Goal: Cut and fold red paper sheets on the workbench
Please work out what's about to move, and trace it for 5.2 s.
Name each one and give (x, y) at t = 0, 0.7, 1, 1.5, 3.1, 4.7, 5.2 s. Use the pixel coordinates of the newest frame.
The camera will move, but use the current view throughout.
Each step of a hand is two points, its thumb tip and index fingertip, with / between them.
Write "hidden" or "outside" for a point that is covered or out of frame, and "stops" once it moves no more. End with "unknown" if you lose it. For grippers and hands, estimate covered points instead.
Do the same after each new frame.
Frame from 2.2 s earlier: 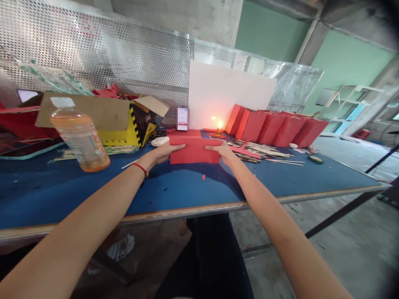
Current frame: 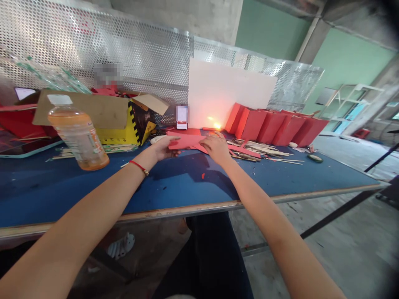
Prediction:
stack of red paper sheets: (189, 143) (189, 138) (191, 138) (188, 137) (183, 136) (192, 136) (196, 137)
left hand: (180, 134)/(183, 139) (191, 132)/(189, 130) (195, 137)/(192, 132) (193, 136)/(189, 134) unknown
right hand: (201, 143)/(199, 144) (192, 148)/(191, 146) (192, 147)/(191, 145) (195, 145)/(200, 149) (196, 153)/(199, 154) (197, 156)/(199, 156) (195, 156)/(194, 151)

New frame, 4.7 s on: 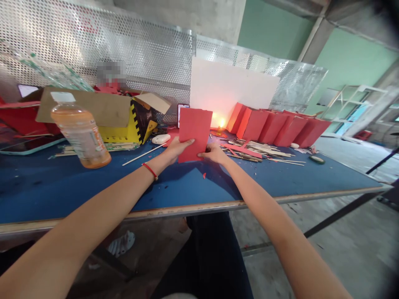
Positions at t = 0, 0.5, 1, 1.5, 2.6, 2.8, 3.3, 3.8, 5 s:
stack of red paper sheets: (194, 135) (198, 137) (195, 138) (165, 176) (171, 181) (171, 182) (170, 179) stops
yellow utility knife: hidden hidden hidden hidden hidden hidden (246, 159) (239, 162) (230, 171)
left hand: (197, 139)/(194, 136) (200, 145)/(198, 140) (199, 144)/(196, 140) (166, 176)/(169, 177) (194, 176)/(204, 175) (192, 177)/(204, 174) (194, 187)/(209, 180) (192, 190)/(209, 180) (190, 193)/(203, 172)
right hand: (198, 156)/(200, 155) (197, 155)/(196, 151) (203, 137)/(205, 135) (188, 155)/(194, 158) (227, 154)/(225, 152) (239, 157)/(237, 157) (247, 159)/(249, 159) (238, 164)/(235, 163) (222, 169)/(217, 167)

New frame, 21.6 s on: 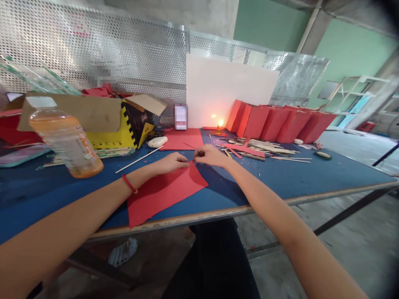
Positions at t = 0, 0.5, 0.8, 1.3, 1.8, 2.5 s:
stack of red paper sheets: (167, 192) (166, 192) (166, 192) (162, 192) (177, 171) (178, 142)
left hand: (191, 166)/(181, 167) (193, 167)/(180, 168) (192, 167)/(181, 168) (190, 167)/(178, 167) (182, 145)/(178, 146) (169, 131)/(170, 132)
right hand: (197, 160)/(194, 162) (197, 161)/(195, 163) (196, 161)/(195, 163) (206, 153)/(206, 154) (208, 149)/(203, 146) (193, 156)/(197, 159)

